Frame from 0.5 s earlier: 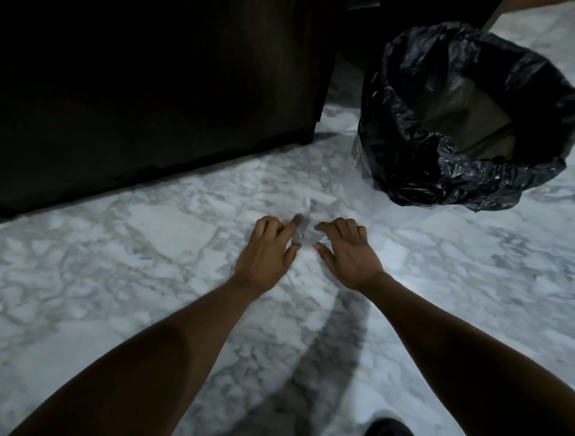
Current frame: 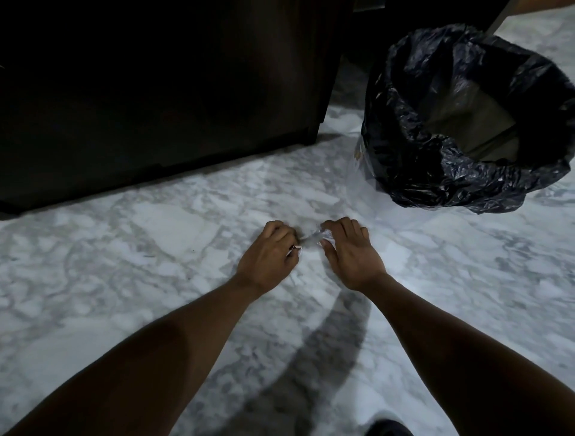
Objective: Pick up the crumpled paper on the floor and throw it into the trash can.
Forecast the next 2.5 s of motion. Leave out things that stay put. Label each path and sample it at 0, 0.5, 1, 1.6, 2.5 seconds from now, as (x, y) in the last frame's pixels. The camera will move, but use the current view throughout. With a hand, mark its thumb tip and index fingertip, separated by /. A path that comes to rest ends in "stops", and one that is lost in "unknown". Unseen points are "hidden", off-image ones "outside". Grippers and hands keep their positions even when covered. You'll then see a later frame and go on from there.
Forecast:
crumpled white paper: (294, 247) (296, 244) (289, 253) (280, 228) (457, 74)
crumpled white paper: (325, 237) (330, 240) (331, 233) (334, 220) (507, 138)
left hand: (296, 247)/(293, 244) (295, 248)/(292, 239) (305, 248)/(290, 246) (293, 217)/(286, 233) (485, 59)/(458, 60)
right hand: (326, 241)/(325, 227) (331, 244)/(332, 239) (326, 238)/(332, 243) (319, 207)/(327, 223) (555, 8)/(511, 63)

